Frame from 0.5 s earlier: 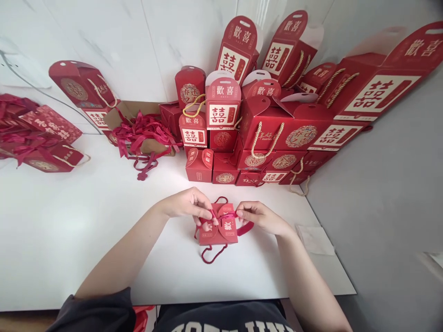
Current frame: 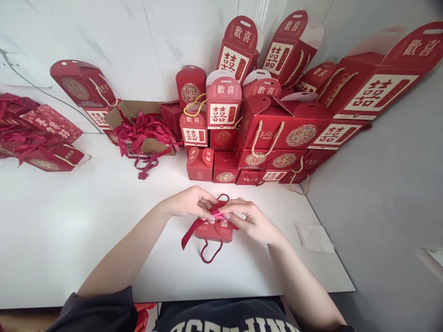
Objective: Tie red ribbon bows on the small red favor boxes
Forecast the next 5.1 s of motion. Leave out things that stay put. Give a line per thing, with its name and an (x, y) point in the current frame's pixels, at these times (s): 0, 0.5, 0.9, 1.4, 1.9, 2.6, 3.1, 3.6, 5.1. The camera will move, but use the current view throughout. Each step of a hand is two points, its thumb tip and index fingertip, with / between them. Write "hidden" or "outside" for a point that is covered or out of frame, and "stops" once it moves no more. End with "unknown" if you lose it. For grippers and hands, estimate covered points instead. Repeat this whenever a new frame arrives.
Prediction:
small red favor box with cord handles: (214, 228) (215, 228) (215, 226) (215, 226) (215, 224) (233, 238) (218, 224) (215, 222) (221, 211)
red satin ribbon: (214, 214) (215, 209) (216, 210) (217, 210) (216, 211) (231, 232) (220, 218) (217, 215) (220, 207)
left hand: (217, 224)/(225, 214) (219, 212)/(222, 215) (220, 211)/(210, 208) (221, 205)/(214, 214) (211, 217)/(206, 209) (224, 241)/(215, 227) (211, 221)/(206, 217) (203, 216)/(194, 217) (203, 212)/(199, 213)
right hand: (225, 216)/(216, 218) (219, 210)/(222, 201) (225, 204)/(224, 210) (224, 203)/(221, 209) (225, 218)/(226, 216) (251, 227)/(246, 218) (239, 218)/(242, 214) (236, 212)/(246, 221) (238, 204)/(245, 212)

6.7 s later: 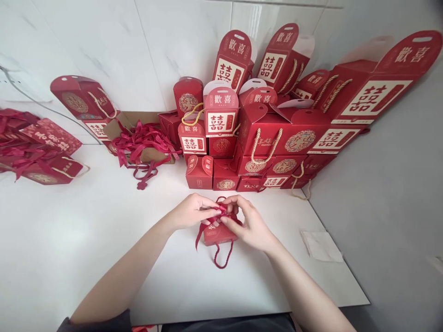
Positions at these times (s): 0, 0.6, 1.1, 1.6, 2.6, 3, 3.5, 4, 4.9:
red satin ribbon: (221, 212) (222, 211) (221, 214) (221, 217) (221, 217) (212, 214) (219, 213) (218, 213) (222, 213)
left hand: (224, 213)/(225, 217) (223, 211)/(216, 213) (212, 203)/(206, 205) (207, 221)/(201, 225) (220, 214)/(224, 212) (218, 220)/(223, 217) (220, 213)/(217, 214) (221, 208)/(213, 212) (215, 211)/(220, 212)
right hand: (224, 215)/(223, 206) (229, 205)/(226, 206) (232, 220)/(237, 219) (239, 214)/(248, 224) (239, 219)/(239, 224) (218, 218)/(208, 212) (224, 205)/(223, 209) (218, 216)/(222, 217) (223, 217)/(225, 215)

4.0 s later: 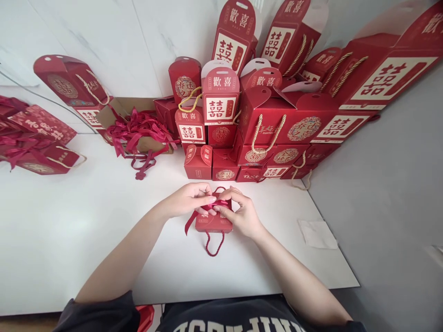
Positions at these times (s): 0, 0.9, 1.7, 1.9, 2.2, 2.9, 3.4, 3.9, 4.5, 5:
red satin ribbon: (216, 204) (220, 203) (228, 217) (228, 215) (223, 208) (217, 207) (215, 207) (214, 203) (215, 206) (218, 204)
left hand: (218, 198)/(210, 202) (213, 202)/(218, 202) (216, 213)/(217, 217) (213, 207)/(214, 212) (212, 205)/(213, 211) (210, 208)/(202, 209) (200, 206)/(195, 213) (193, 208)/(206, 215) (194, 210)/(204, 215) (196, 205)/(209, 206)
right hand: (216, 206)/(220, 207) (221, 207)/(223, 205) (217, 207)/(218, 207) (217, 207)/(222, 207) (221, 197)/(218, 200) (219, 204)/(220, 206) (231, 202)/(234, 208) (232, 195)/(230, 195) (238, 211)/(234, 214) (247, 219)/(238, 222)

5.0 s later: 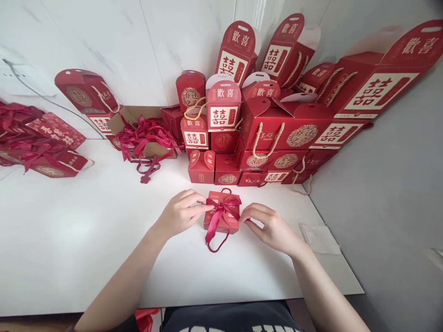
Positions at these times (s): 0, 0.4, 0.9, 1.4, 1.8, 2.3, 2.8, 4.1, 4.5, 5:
red satin ribbon: (221, 207) (221, 206) (221, 207) (217, 208) (217, 209) (218, 209) (220, 209) (222, 216) stops
left hand: (201, 207)/(212, 208) (210, 204)/(211, 202) (220, 212)/(206, 210) (212, 201)/(205, 213) (210, 197)/(204, 211) (210, 197)/(211, 206) (216, 209)/(209, 216) (223, 223)/(215, 213) (205, 223)/(191, 232) (204, 229)/(193, 231)
right hand: (249, 221)/(241, 224) (245, 207)/(248, 218) (232, 201)/(235, 205) (231, 202)/(233, 213) (228, 203)/(238, 212) (233, 199)/(238, 208) (237, 205)/(242, 222) (237, 220)/(241, 226) (233, 217)/(240, 225) (235, 215)/(244, 225)

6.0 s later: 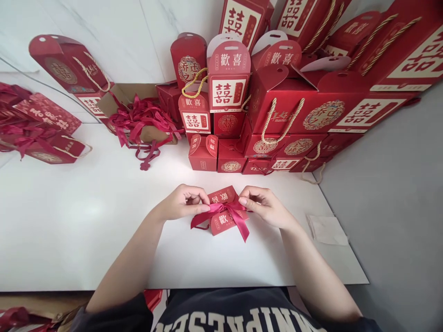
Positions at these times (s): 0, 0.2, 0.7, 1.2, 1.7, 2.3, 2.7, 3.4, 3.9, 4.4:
small red favor box with cord handles: (226, 210) (225, 210) (221, 203) (218, 202) (209, 204) (207, 207) (203, 211) (208, 204) (208, 202) (213, 205)
red satin ribbon: (225, 207) (225, 207) (221, 199) (219, 196) (212, 200) (208, 202) (197, 202) (200, 202) (210, 203) (216, 202)
left hand: (210, 209)/(208, 210) (211, 209)/(210, 213) (210, 192)/(200, 201) (207, 190)/(194, 200) (206, 193)/(191, 200) (196, 191)/(195, 185) (192, 206)/(184, 210) (203, 235)/(196, 243) (206, 202)/(217, 199) (206, 205)/(219, 200)
right hand: (239, 200)/(243, 208) (237, 204)/(243, 213) (235, 196)/(242, 207) (240, 188)/(239, 194) (234, 215)/(238, 230) (248, 219)/(247, 224) (213, 212)/(205, 209) (211, 223)/(200, 216) (215, 225)/(203, 224) (239, 213)/(244, 223)

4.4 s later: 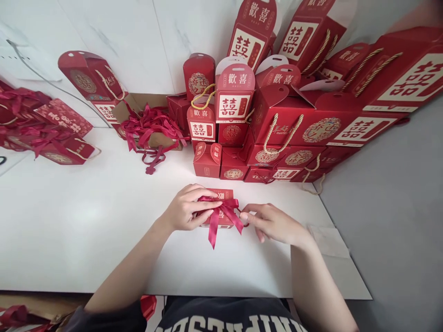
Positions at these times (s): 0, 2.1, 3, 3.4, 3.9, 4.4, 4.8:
small red favor box with cord handles: (219, 208) outside stops
red satin ribbon: (221, 206) outside stops
red satin ribbon: hidden hidden (141, 120) (195, 161) (226, 188) (201, 174) (221, 190)
right hand: (242, 218)/(246, 229) (239, 220)/(244, 229) (235, 218)/(238, 224) (222, 191)/(215, 195) (252, 153)/(245, 142) (258, 163)/(252, 161) (225, 186)/(216, 167)

